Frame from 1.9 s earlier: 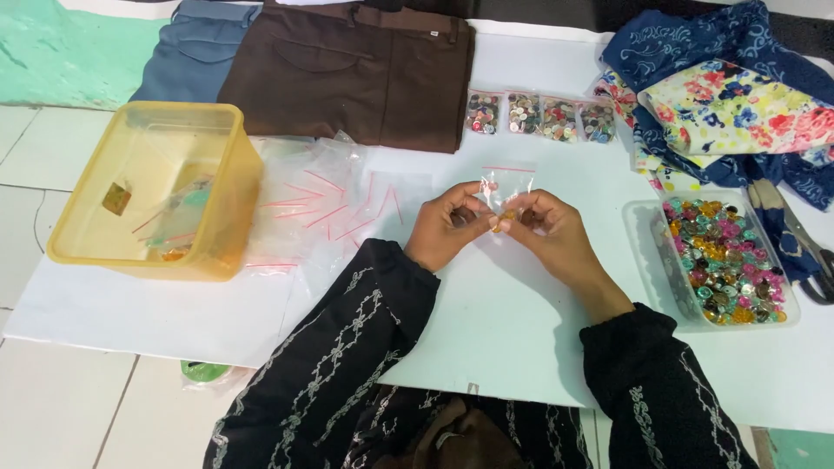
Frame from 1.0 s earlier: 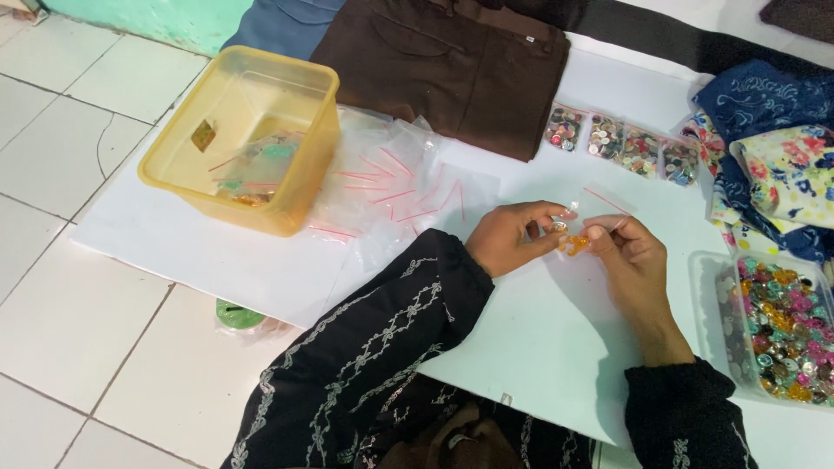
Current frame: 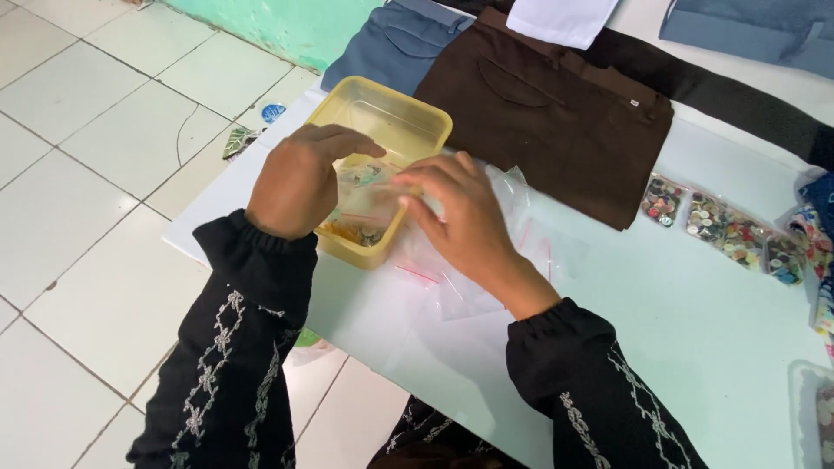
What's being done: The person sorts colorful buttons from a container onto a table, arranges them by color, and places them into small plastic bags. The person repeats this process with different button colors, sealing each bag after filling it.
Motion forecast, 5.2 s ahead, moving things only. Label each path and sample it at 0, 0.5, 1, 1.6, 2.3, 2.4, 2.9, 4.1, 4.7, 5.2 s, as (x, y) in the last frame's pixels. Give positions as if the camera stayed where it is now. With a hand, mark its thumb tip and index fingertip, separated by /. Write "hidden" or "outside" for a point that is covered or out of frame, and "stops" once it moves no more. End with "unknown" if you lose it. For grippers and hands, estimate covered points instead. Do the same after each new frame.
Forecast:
left hand: (341, 155)/(386, 152) (370, 209)/(376, 186) (620, 252)/(643, 226) outside outside outside outside outside outside outside
right hand: (407, 193)/(400, 184) (407, 240)/(415, 182) (640, 380)/(643, 346) outside outside outside outside outside outside outside

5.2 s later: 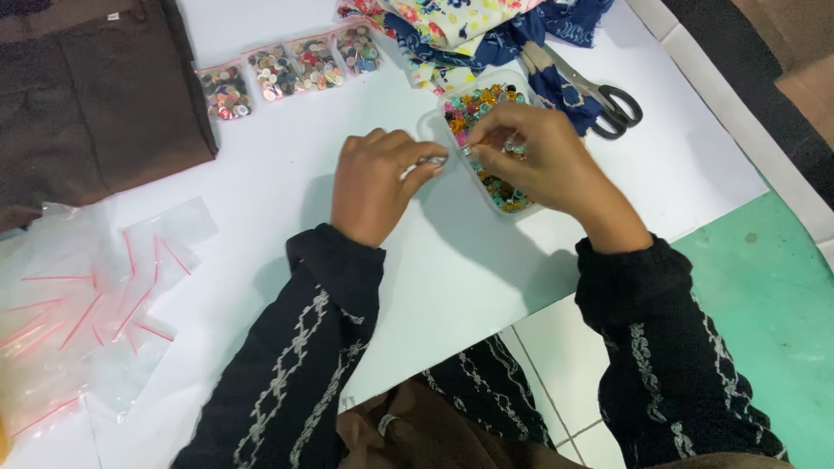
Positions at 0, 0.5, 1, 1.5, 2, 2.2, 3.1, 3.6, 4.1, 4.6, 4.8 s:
silver button: (437, 160) (322, 207) (322, 212) stops
silver button: (467, 150) (331, 210) (349, 227) stops
left hand: (438, 167)/(443, 155) (322, 212)/(325, 199) (316, 199)/(322, 189) (376, 192)/(386, 171) (515, 175)/(521, 170) (511, 177)/(520, 171) (481, 134)/(493, 108) (489, 144)/(499, 120) (494, 153)/(496, 137) (495, 125)/(496, 128) (487, 110)/(506, 101)
right hand: (471, 157)/(468, 147) (334, 215)/(328, 216) (357, 188)/(344, 187) (436, 174)/(433, 169) (569, 133)/(549, 113) (563, 152)/(544, 139) (529, 153)/(518, 136) (514, 157)/(505, 138) (541, 133)/(530, 121) (543, 132)/(524, 130) (528, 142)/(514, 141)

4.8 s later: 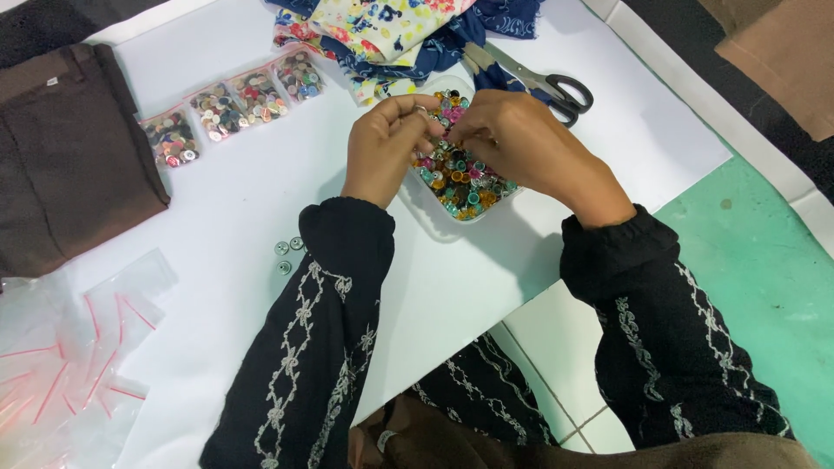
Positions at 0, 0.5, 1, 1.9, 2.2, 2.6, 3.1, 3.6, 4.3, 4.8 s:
silver button: (296, 242) (296, 242) (295, 245) (292, 250) (288, 246) (281, 250) (277, 246) (230, 240) stops
silver button: (422, 113) (427, 117) (426, 122) (270, 238) (221, 275) (221, 275) (221, 275) (217, 276) (172, 245) (172, 245)
silver button: hidden hidden (459, 122) hidden hidden (250, 258) (261, 260) (247, 249) (247, 249) (236, 204)
left hand: (421, 120)/(439, 108) (433, 123)/(445, 112) (443, 126)/(447, 117) (295, 268)/(280, 223) (304, 274)/(280, 226) (299, 260)/(289, 237) (293, 247)/(289, 249) (301, 262)/(278, 228) (287, 253)/(262, 213) (273, 254)/(255, 220)
right hand: (467, 145)/(454, 146) (459, 141)/(447, 141) (472, 122)/(463, 120) (300, 242)/(289, 239) (306, 238)/(287, 235) (313, 238)/(298, 234) (310, 234)/(302, 228) (309, 247)/(298, 238) (291, 232)/(277, 217) (294, 208)/(277, 196)

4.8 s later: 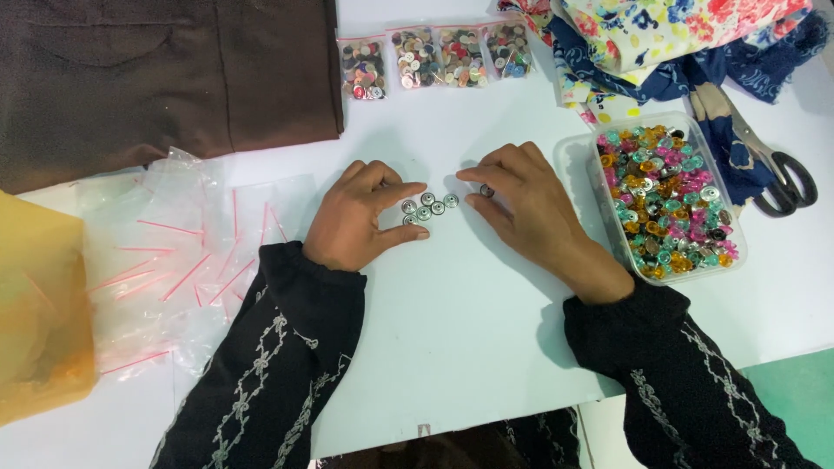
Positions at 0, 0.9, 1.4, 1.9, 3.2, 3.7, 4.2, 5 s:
silver button: (409, 220) (409, 220) (409, 220) (409, 220) (434, 219) (415, 231) stops
silver button: (408, 206) (408, 206) (408, 206) (408, 206) (439, 200) (432, 202) hidden hidden
silver button: (424, 214) (424, 214) (424, 214) (424, 214) (424, 214) (424, 214) (440, 226) (440, 218)
silver button: (451, 201) (451, 201) (451, 201) (451, 201) (451, 201) (451, 201) (473, 197) (474, 192)
left hand: (424, 228)/(423, 189) (418, 231)/(418, 197) (418, 233)/(418, 183) (417, 237)/(418, 188) (461, 217)/(454, 188) (440, 214)/(441, 198) (448, 218)/(451, 211) (448, 223)/(456, 212)
right hand: (471, 193)/(461, 175) (455, 210)/(452, 207) (453, 216)/(443, 205) (448, 224)/(439, 217) (482, 204)/(474, 183) (484, 193)/(474, 179) (478, 192)/(472, 185) (494, 188)/(484, 178)

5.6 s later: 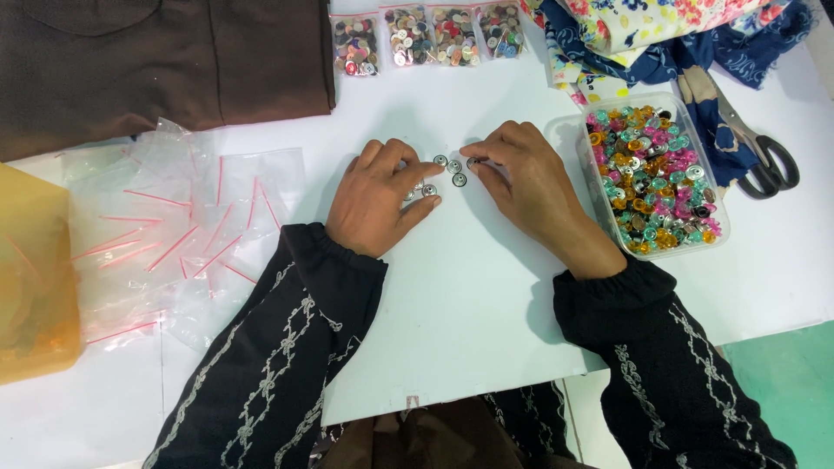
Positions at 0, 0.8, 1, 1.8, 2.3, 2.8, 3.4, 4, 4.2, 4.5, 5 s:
silver button: (397, 188) (397, 188) (397, 188) (397, 188) (397, 188) (397, 188) (397, 188) (419, 178) stops
silver button: (429, 190) (429, 190) (429, 190) (429, 190) (429, 190) (430, 172) (440, 166) (440, 166) (440, 166) (433, 171) (432, 176)
silver button: (473, 163) hidden hidden (463, 158) (463, 158) hidden hidden (466, 164) (465, 169) (453, 175) (454, 170)
left hand: (433, 193)/(438, 171) (423, 196)/(424, 170) (422, 197)/(424, 170) (422, 196)/(424, 166) (415, 198)/(420, 165) (417, 175)/(421, 167) (418, 183)/(418, 158) (417, 184)/(427, 160) (427, 186)/(430, 144) (439, 188)/(435, 145) (432, 185)/(432, 150)
right hand: (479, 164)/(469, 155) (475, 161)/(461, 153) (474, 163)/(462, 158) (459, 179)/(456, 160) (448, 180)/(442, 172) (436, 171)/(437, 168) (446, 174)/(437, 153) (471, 176)/(452, 146) (464, 179)/(446, 150) (453, 182)/(435, 152) (461, 178)/(446, 155)

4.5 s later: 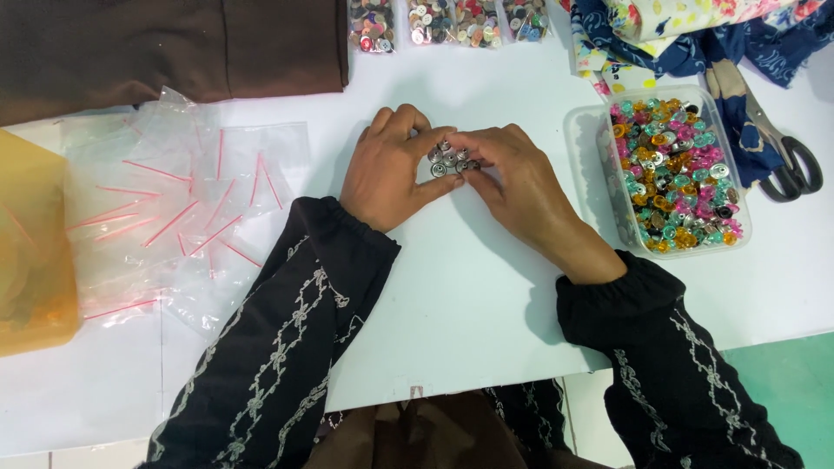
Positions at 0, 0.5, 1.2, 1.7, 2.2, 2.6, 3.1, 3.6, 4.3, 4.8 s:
empty clear zip bag with red seal: (281, 160) (281, 160) (281, 160) (281, 160) (281, 160) (281, 160) (281, 160) (281, 160) (297, 167) (354, 131)
left hand: (454, 179)/(452, 133) (447, 175)/(449, 139) (447, 180)/(449, 140) (446, 182)/(450, 137) (444, 176)/(452, 142) (438, 181)/(447, 140) (434, 178)/(436, 147) (378, 201)/(372, 151) (205, 125)/(207, 102) (317, 162)/(323, 132)
right hand: (470, 173)/(453, 141) (478, 170)/(464, 144) (479, 166)/(468, 139) (474, 171)/(465, 151) (481, 167)/(477, 161) (480, 162)/(476, 156) (467, 166)/(461, 159) (459, 168)/(454, 142) (287, 164)/(278, 154) (373, 160)/(366, 160)

